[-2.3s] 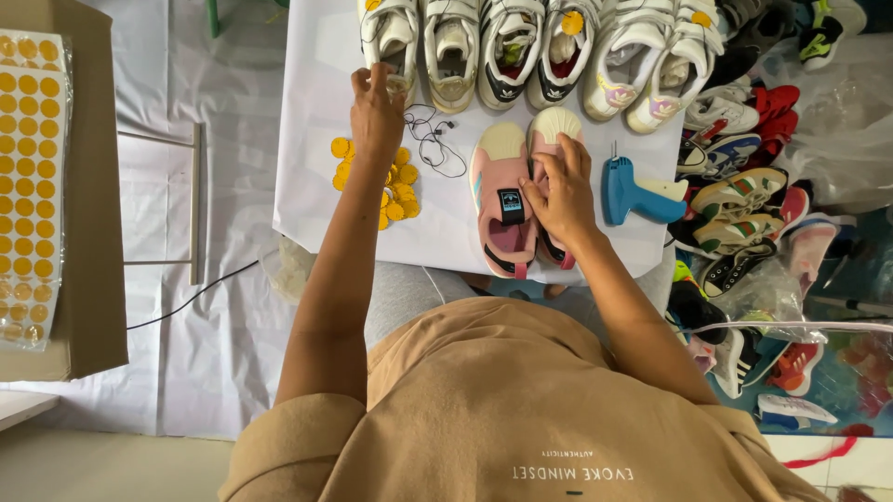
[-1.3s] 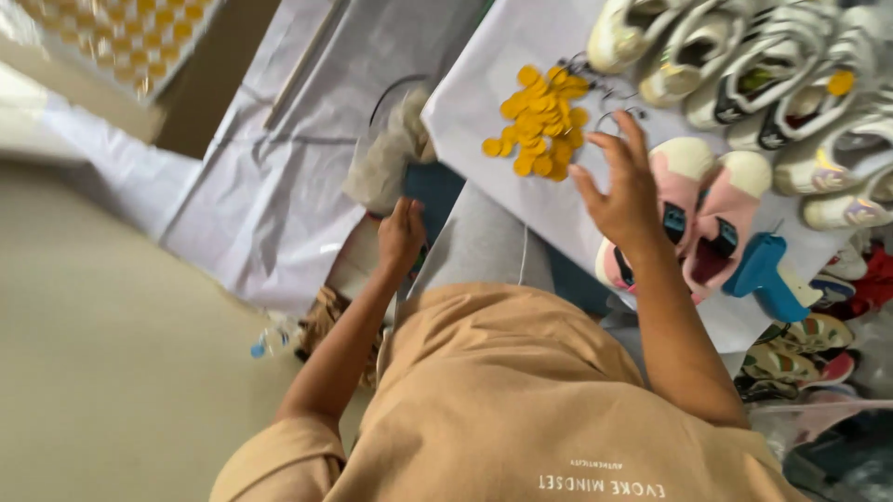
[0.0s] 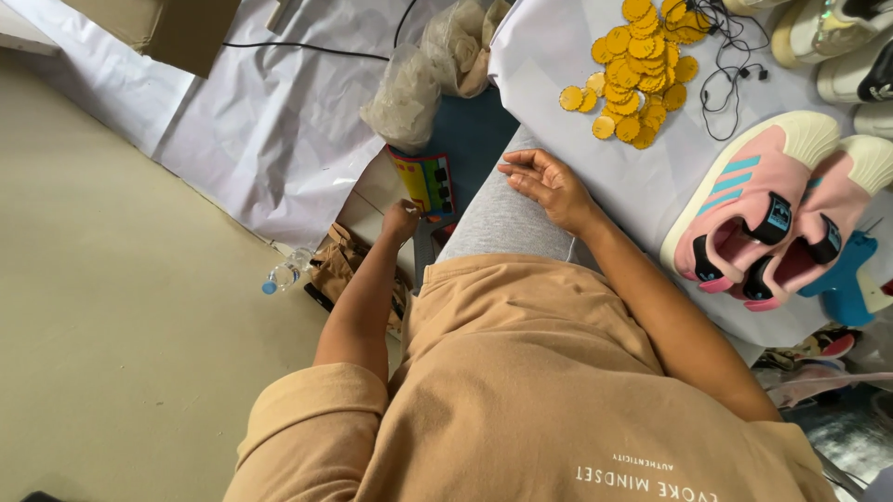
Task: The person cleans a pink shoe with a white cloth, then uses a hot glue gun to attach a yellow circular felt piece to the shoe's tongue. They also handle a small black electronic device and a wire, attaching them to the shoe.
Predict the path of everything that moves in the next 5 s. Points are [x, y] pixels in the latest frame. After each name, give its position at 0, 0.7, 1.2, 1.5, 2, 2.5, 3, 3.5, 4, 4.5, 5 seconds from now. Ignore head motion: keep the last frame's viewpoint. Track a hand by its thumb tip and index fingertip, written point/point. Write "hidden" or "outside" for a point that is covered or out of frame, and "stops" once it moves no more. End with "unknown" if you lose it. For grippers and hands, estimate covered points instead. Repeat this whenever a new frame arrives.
left hand: [417, 211]/[413, 208] [468, 125]/[471, 124] [513, 98]/[521, 118] [546, 134]/[562, 124] [582, 142]/[597, 131] [484, 123]/[487, 97] [461, 136]/[444, 117] [473, 133]/[459, 112] [583, 101]/[600, 92] [666, 103]/[664, 107] [808, 173]/[811, 174]
right hand: [514, 181]/[507, 158] [526, 185]/[521, 158] [589, 194]/[597, 158] [598, 206]/[607, 169] [595, 210]/[612, 169] [543, 219]/[584, 116] [534, 237]/[540, 165] [545, 245]/[547, 179] [590, 234]/[602, 176] [735, 261]/[760, 214] [817, 228]/[889, 187]

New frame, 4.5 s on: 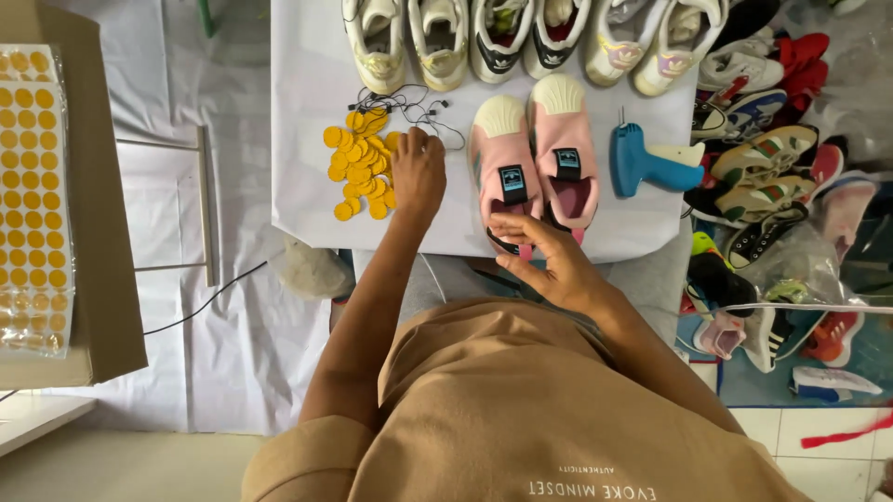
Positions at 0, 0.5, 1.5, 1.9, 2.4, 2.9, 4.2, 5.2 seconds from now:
blue tagging gun: [643, 163] [643, 163] [643, 163] [643, 163] [643, 163] [643, 163] [658, 178] [679, 208]
black string fastener: hidden [506, 187] [522, 217] [517, 237] [513, 240] [513, 243] [501, 193] [501, 193]
left hand: [435, 152]/[437, 154] [486, 174]/[493, 172] [513, 216]/[517, 211] [512, 233]/[518, 258] [509, 238]/[501, 276] [386, 145]/[385, 132] [411, 135]/[412, 129] [475, 168]/[474, 147]
right hand: [500, 258]/[491, 215] [517, 207]/[529, 156] [534, 218]/[533, 218] [527, 245]/[524, 233] [511, 257]/[504, 248] [514, 248]/[511, 243] [666, 206]/[688, 163] [663, 252]/[649, 183]

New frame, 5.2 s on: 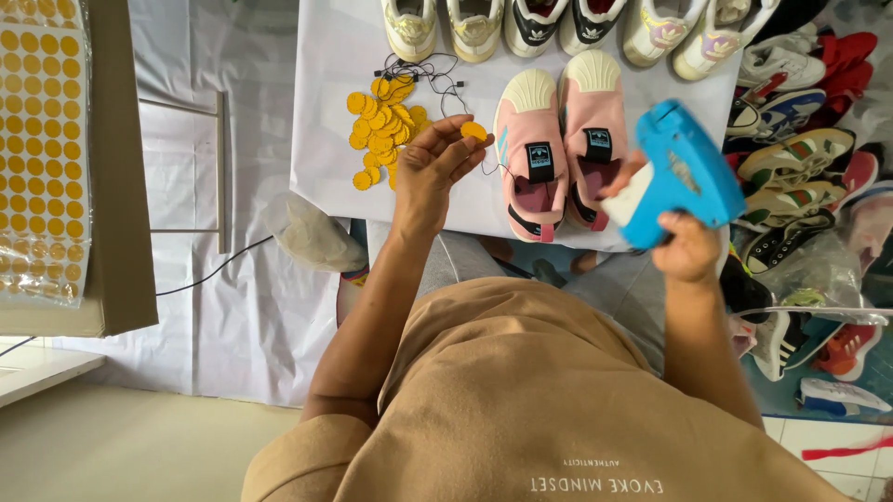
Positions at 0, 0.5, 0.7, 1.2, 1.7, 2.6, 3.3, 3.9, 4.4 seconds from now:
blue tagging gun: [679, 174] [558, 224] [554, 225] [549, 227] [547, 230] [555, 225] [552, 213] [563, 213] [691, 128]
yellow round tag: [473, 132] [488, 147] [495, 151] [498, 155] [495, 157] [504, 153] [506, 161] [514, 157] [487, 139]
left hand: [471, 141]/[469, 119] [483, 152]/[480, 140] [491, 157]/[485, 144] [494, 163]/[488, 149] [491, 162]/[486, 152] [488, 164]/[493, 158] [497, 174]/[500, 166] [502, 159]/[501, 157] [479, 141]/[478, 139]
right hand: [664, 222]/[648, 150] [527, 273]/[522, 227] [509, 261]/[505, 218] [503, 260]/[503, 215] [505, 264]/[506, 225] [505, 264]/[502, 231] [511, 251]/[506, 224] [511, 253]/[510, 228] [653, 147]/[687, 135]

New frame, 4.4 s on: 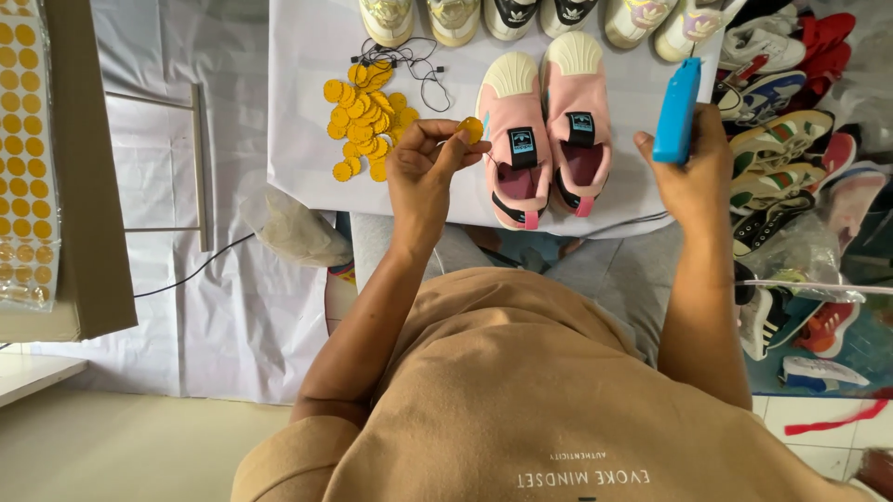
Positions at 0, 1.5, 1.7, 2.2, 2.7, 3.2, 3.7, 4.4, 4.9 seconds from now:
blue tagging gun: [678, 114] [652, 152] stops
yellow round tag: [470, 130] [514, 193] [515, 193] [457, 163] [524, 186] [526, 190] [492, 175] [448, 131] [469, 142]
left hand: [462, 132]/[461, 129] [501, 185]/[508, 189] [505, 185]/[510, 188] [443, 160]/[453, 162] [509, 182]/[514, 178] [504, 180]/[524, 183] [474, 167]/[490, 170] [433, 131]/[447, 130] [452, 141]/[463, 142]
right hand: [640, 135]/[674, 122] [527, 196]/[524, 199] [529, 194]/[521, 196] [541, 182]/[534, 174] [538, 187]/[531, 187] [541, 190]/[535, 192] [523, 194]/[518, 191] [498, 216]/[494, 213] [498, 214]/[491, 199]

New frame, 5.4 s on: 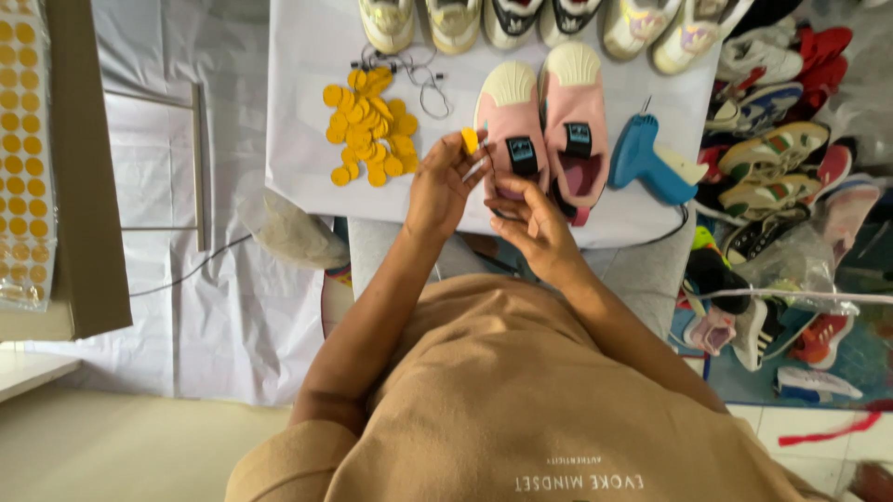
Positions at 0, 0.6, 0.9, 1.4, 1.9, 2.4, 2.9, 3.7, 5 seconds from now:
yellow round tag: [470, 139] [446, 146] [443, 155] [514, 214] [529, 228] [518, 192] [524, 193] [527, 194] [524, 202]
black string fastener: [481, 170] [495, 185] [516, 184] [539, 190] [532, 203] [548, 192] [543, 194] [548, 196] [540, 201]
left hand: [452, 138]/[465, 135] [426, 140]/[445, 142] [424, 145]/[442, 149] [505, 200]/[513, 210] [521, 212]/[527, 220] [504, 180]/[517, 181] [512, 194]/[519, 185] [516, 200]/[525, 186] [521, 198]/[525, 188]
right hand: [491, 223]/[496, 181] [538, 196]/[531, 194] [573, 178]/[572, 169] [545, 197]/[535, 185] [538, 204]/[525, 203] [559, 192]/[558, 185] [539, 205]/[545, 180] [540, 205]/[546, 187] [536, 205]/[539, 208]

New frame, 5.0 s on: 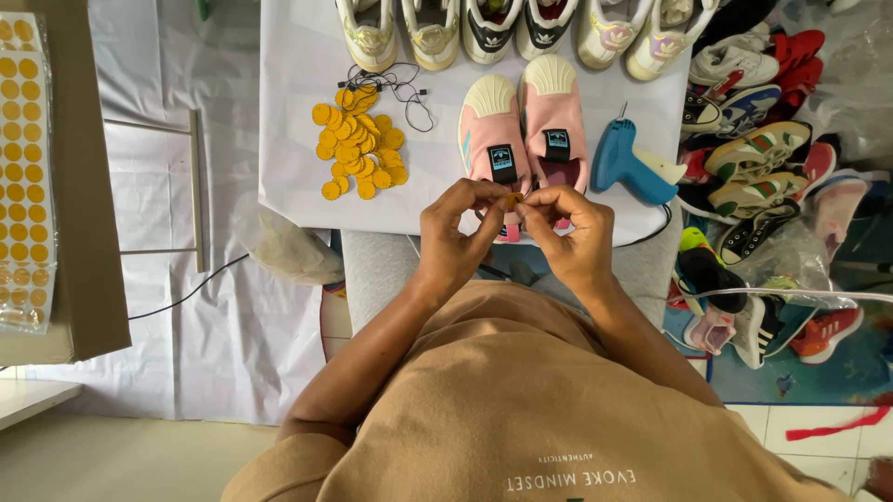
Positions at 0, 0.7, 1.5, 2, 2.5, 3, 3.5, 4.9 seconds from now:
left hand: [504, 199]/[508, 189] [509, 212]/[519, 203] [506, 210]/[518, 201] [503, 214]/[509, 193] [509, 212]/[514, 195] [512, 213]/[518, 197] [506, 212]/[513, 204] [508, 216]/[515, 208]
right hand: [520, 205]/[523, 208] [524, 212]/[524, 216] [535, 206]/[528, 212] [532, 206]/[536, 204] [527, 206]/[531, 205] [524, 206]/[529, 205] [517, 206]/[536, 190] [521, 208]/[518, 201]

